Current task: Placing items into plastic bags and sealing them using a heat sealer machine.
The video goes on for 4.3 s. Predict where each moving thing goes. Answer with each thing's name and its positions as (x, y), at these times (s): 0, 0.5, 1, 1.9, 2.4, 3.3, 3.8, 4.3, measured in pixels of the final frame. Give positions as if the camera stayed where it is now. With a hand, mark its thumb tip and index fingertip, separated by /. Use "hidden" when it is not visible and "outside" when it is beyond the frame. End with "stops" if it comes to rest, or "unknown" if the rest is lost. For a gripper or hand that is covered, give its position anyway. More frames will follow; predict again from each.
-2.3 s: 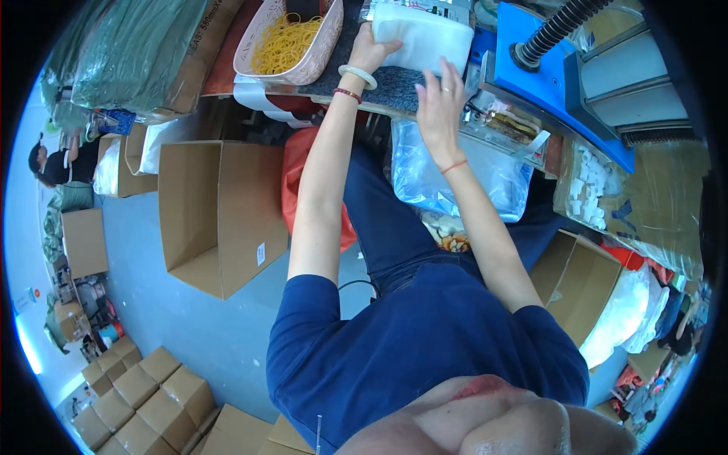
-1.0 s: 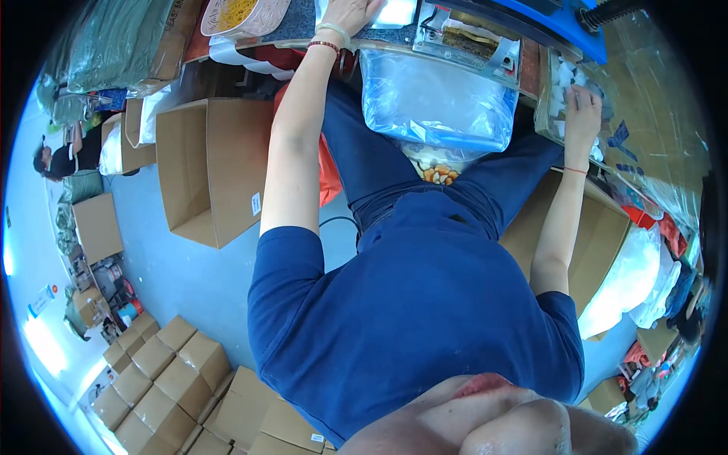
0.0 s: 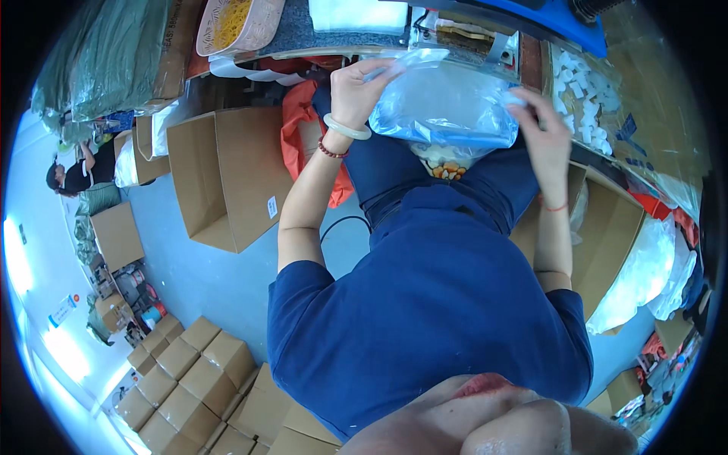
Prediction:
clear plastic pouch: (412, 61) (451, 100) (464, 64) (456, 56) hidden hidden hidden hidden
white plastic spout: (513, 99) (485, 91) (473, 34) (469, 32) hidden hidden hidden hidden
clear plastic pouch: hidden hidden hidden (405, 58) (449, 107) (460, 59) hidden hidden
white plastic spout: hidden hidden hidden (498, 92) (473, 82) hidden hidden hidden
clear plastic pouch: hidden hidden hidden hidden hidden hidden (361, 39) (445, 90)
white plastic spout: hidden hidden hidden hidden hidden hidden (570, 80) (474, 78)
left hand: (397, 70)/(395, 61) (448, 105)/(447, 102) (458, 57)/(468, 59) (384, 62)/(381, 54) (447, 105)/(451, 103) (392, 21)/(380, 6) (376, 45)/(376, 35) (443, 91)/(443, 84)
right hand: (514, 107)/(515, 91) (487, 97)/(488, 78) (562, 86)/(562, 74) (502, 101)/(504, 84) (477, 84)/(475, 67) (563, 76)/(568, 66) (565, 84)/(571, 74) (490, 88)/(491, 68)

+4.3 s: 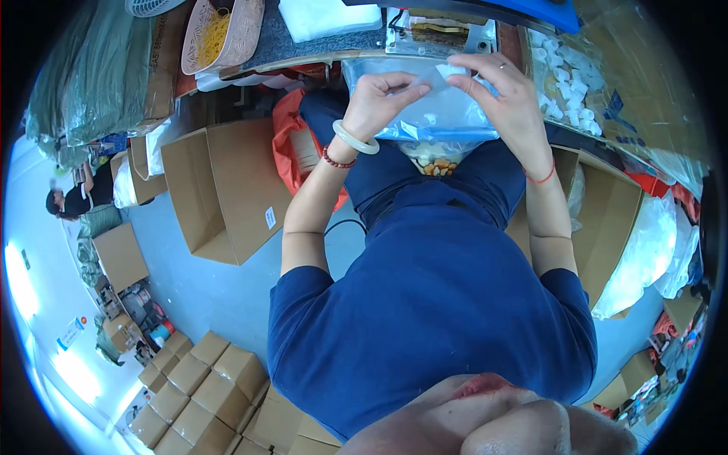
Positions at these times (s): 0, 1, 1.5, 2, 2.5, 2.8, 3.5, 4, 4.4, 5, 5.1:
clear plastic pouch: (419, 86) (432, 57) (432, 57) hidden hidden hidden hidden hidden hidden hidden hidden
white plastic spout: (449, 72) (445, 49) (443, 40) hidden hidden hidden hidden hidden hidden hidden hidden
clear plastic pouch: hidden (350, 30) (336, 49) (411, 81) (437, 83) (443, 87) (434, 59) (434, 59) hidden hidden hidden
white plastic spout: hidden hidden (467, 78) (447, 64) (454, 55) (458, 53) (449, 47) (441, 42) hidden hidden hidden
clear plastic pouch: hidden hidden hidden hidden hidden hidden (344, 44) (410, 64) (433, 102) (437, 66) (440, 60)
white plastic spout: hidden hidden hidden hidden hidden hidden (558, 61) (464, 58) (452, 75) hidden hidden
left hand: (422, 88)/(422, 81) (372, 41)/(359, 18) (350, 58)/(356, 47) (418, 87)/(420, 80) (432, 89)/(433, 85) (435, 85)/(443, 87) (360, 53)/(356, 34) (399, 77)/(396, 67) (430, 98)/(436, 100) (430, 54)/(439, 56) (420, 55)/(424, 55)
right hand: (466, 80)/(465, 59) (546, 58)/(550, 47) (466, 89)/(466, 72) (453, 72)/(451, 50) (459, 63)/(458, 47) (473, 58)/(470, 46) (550, 59)/(564, 47) (466, 79)/(464, 59) (459, 78)/(461, 70) (549, 63)/(552, 56) (547, 62)/(554, 56)

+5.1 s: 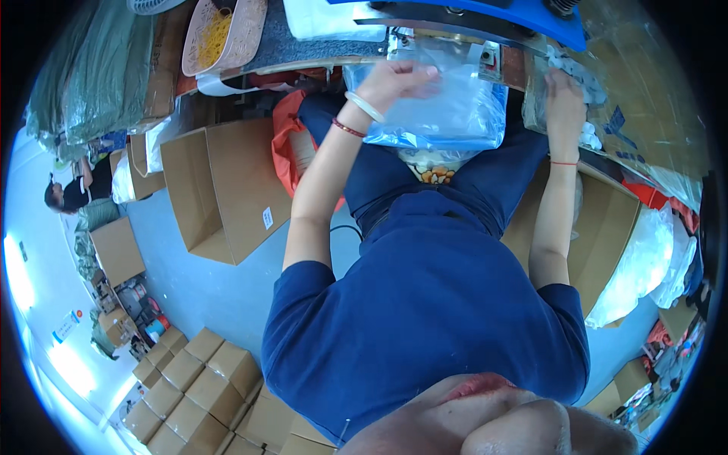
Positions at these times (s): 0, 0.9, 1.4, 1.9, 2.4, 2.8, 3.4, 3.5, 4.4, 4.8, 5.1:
clear plastic pouch: hidden (415, 88) (443, 67) (442, 65) hidden hidden hidden hidden hidden hidden hidden
white plastic spout: hidden (440, 73) (448, 37) hidden hidden hidden hidden hidden hidden hidden hidden
clear plastic pouch: hidden hidden hidden (348, 47) (411, 80) (438, 87) (445, 60) (445, 60) hidden hidden hidden
white plastic spout: hidden hidden hidden (554, 63) (460, 68) (461, 55) hidden hidden hidden hidden hidden
clear plastic pouch: hidden hidden hidden hidden hidden hidden (356, 30) (364, 53) (437, 87) (448, 85) (447, 87)
left hand: (422, 63)/(426, 63) (414, 98)/(414, 92) (441, 61)/(450, 64) (368, 57)/(362, 38) (398, 90)/(396, 81) (430, 88)/(438, 92) (373, 41)/(366, 26) (368, 58)/(368, 45) (435, 93)/(445, 94) (446, 91)/(454, 93) (444, 97)/(454, 99)
right hand: (550, 74)/(558, 67) (450, 84)/(450, 62) (544, 64)/(548, 56) (545, 67)/(556, 55) (460, 90)/(464, 68) (479, 71)/(479, 57) (549, 68)/(556, 60) (556, 71)/(564, 64) (478, 72)/(477, 60) (488, 63)/(486, 50) (474, 56)/(469, 46)

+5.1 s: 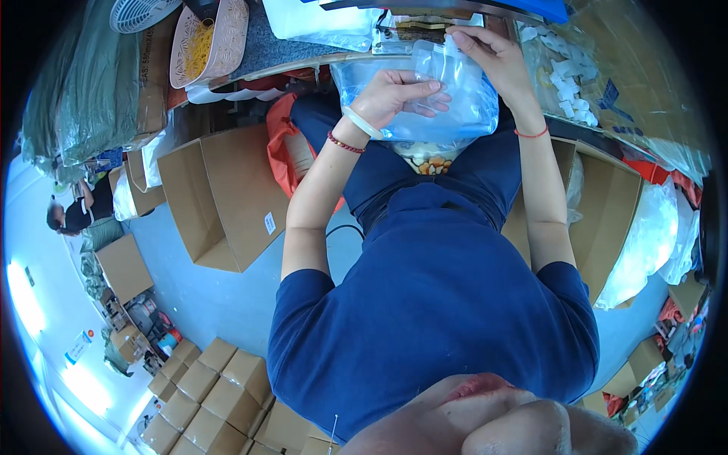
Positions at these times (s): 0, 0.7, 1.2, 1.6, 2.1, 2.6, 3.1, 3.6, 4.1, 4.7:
clear plastic pouch: (435, 75) (427, 61) (428, 57) hidden hidden hidden hidden hidden hidden hidden
clear plastic pouch: hidden hidden (328, 53) (396, 75) (429, 59) (422, 60) (422, 60) hidden hidden hidden
white plastic spout: hidden hidden (530, 55) (433, 61) (432, 25) (429, 29) (425, 35) hidden hidden hidden
clear plastic pouch: hidden hidden hidden hidden hidden (330, 45) (391, 74) (426, 78) (422, 54) (422, 54)
white plastic spout: hidden hidden hidden hidden hidden (545, 47) (441, 58) (445, 45) (438, 37) (427, 24)
left hand: (432, 86)/(443, 87) (413, 62)/(417, 63) (342, 62)/(338, 53) (402, 90)/(400, 84) (422, 55)/(433, 55) (356, 53)/(348, 33) (385, 85)/(383, 76) (417, 78)/(426, 81) (371, 31)/(367, 27) (364, 70)/(363, 61)
right hand: (458, 41)/(452, 32) (531, 42)/(532, 33) (529, 62)/(532, 49) (456, 74)/(449, 53) (535, 53)/(538, 37) (552, 51)/(549, 35) (444, 78)/(443, 56) (460, 56)/(459, 41) (538, 55)/(543, 49) (440, 78)/(439, 59)

